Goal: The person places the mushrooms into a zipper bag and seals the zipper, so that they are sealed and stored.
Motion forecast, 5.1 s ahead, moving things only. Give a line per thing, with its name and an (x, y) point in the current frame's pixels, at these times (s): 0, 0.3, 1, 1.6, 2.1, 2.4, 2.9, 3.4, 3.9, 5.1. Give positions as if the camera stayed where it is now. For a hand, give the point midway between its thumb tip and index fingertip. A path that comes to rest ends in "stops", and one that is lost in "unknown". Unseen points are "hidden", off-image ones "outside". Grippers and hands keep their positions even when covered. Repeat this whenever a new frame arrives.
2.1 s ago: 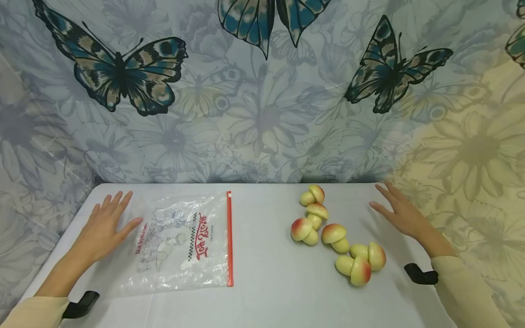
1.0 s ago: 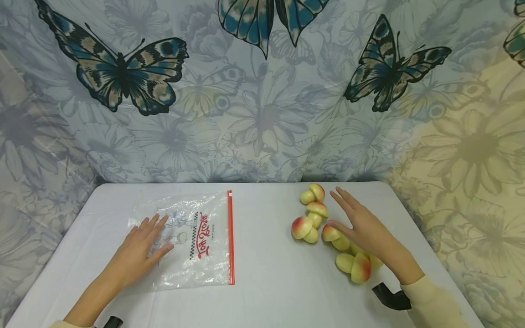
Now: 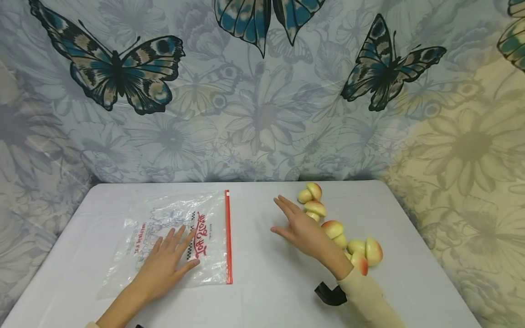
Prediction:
left hand: (204, 245) (216, 249) (234, 251) (242, 252) (231, 246) (232, 244) (225, 239) (222, 242) (217, 240) (214, 238)
right hand: (280, 214) (262, 218) (242, 215) (234, 220) unknown

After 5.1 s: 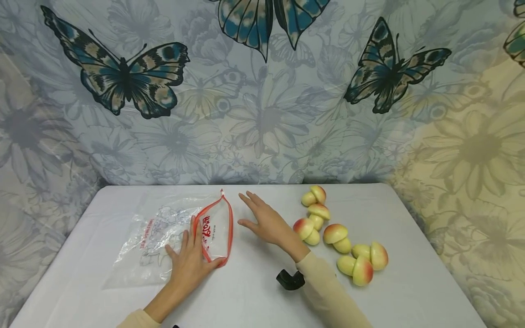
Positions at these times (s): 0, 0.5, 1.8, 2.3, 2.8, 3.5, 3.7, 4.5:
yellow mushroom with reddish cap: (306, 231) hidden (304, 230) (296, 230) (297, 226) (288, 220) (282, 216) (248, 211)
right hand: (245, 208) (277, 207) (317, 234) (308, 234) (311, 229) (302, 223) (296, 222) (261, 215)

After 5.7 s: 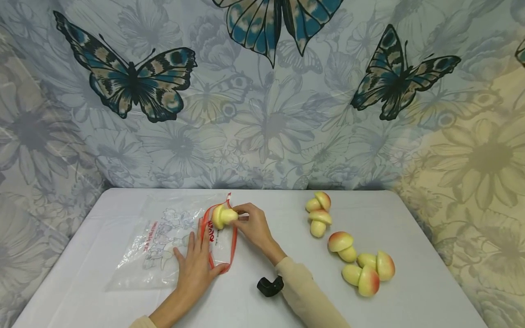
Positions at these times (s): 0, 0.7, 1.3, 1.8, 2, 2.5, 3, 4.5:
yellow mushroom with reddish cap: (224, 216) (216, 217) (212, 216) stops
yellow mushroom with reddish cap: (319, 223) (319, 223) (319, 223) (319, 223) (319, 223) (319, 223) (319, 223) (297, 222)
right hand: (238, 217) (231, 217) (229, 217) (229, 220) (233, 217) (253, 207) (282, 202) (308, 221)

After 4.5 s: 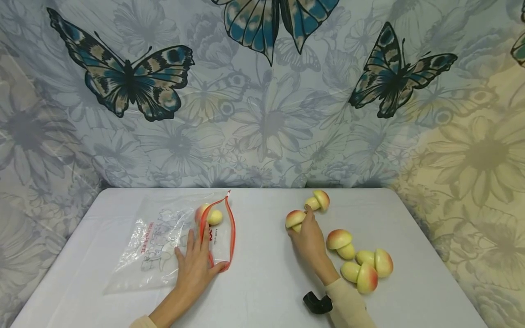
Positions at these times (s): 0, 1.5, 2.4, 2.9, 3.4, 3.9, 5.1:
yellow mushroom with reddish cap: (296, 220) (287, 210) (250, 216) (232, 223) (231, 216) (224, 223) (219, 229)
right hand: (307, 219) (299, 208) (262, 218) (245, 225) (243, 219) (239, 221) (233, 228)

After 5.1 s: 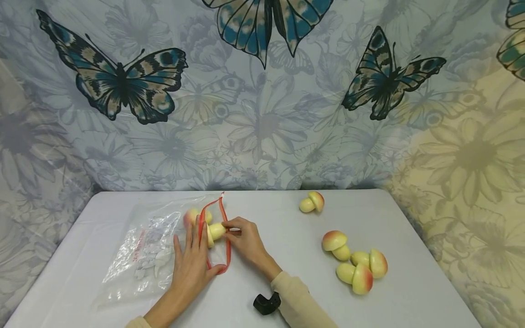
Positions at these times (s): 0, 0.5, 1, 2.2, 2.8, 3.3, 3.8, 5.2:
yellow mushroom with reddish cap: (312, 202) (312, 202) (312, 202) hidden (295, 202) (280, 210) (274, 219) (260, 207)
right hand: (228, 231) (225, 237) (230, 237) (310, 190) (298, 199) (284, 209) (283, 216) (272, 209)

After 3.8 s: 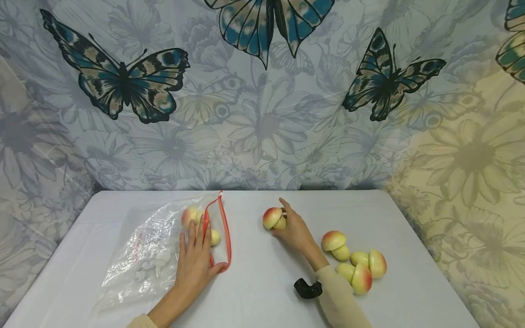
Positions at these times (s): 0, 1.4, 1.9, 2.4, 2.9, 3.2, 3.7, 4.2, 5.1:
yellow mushroom with reddish cap: (274, 219) (261, 207) (242, 212) (225, 221) (221, 217) (213, 218) (203, 215) stops
right hand: (283, 216) (272, 209) (255, 213) (239, 219) (235, 217) (230, 217) (221, 223) (226, 223) (265, 217)

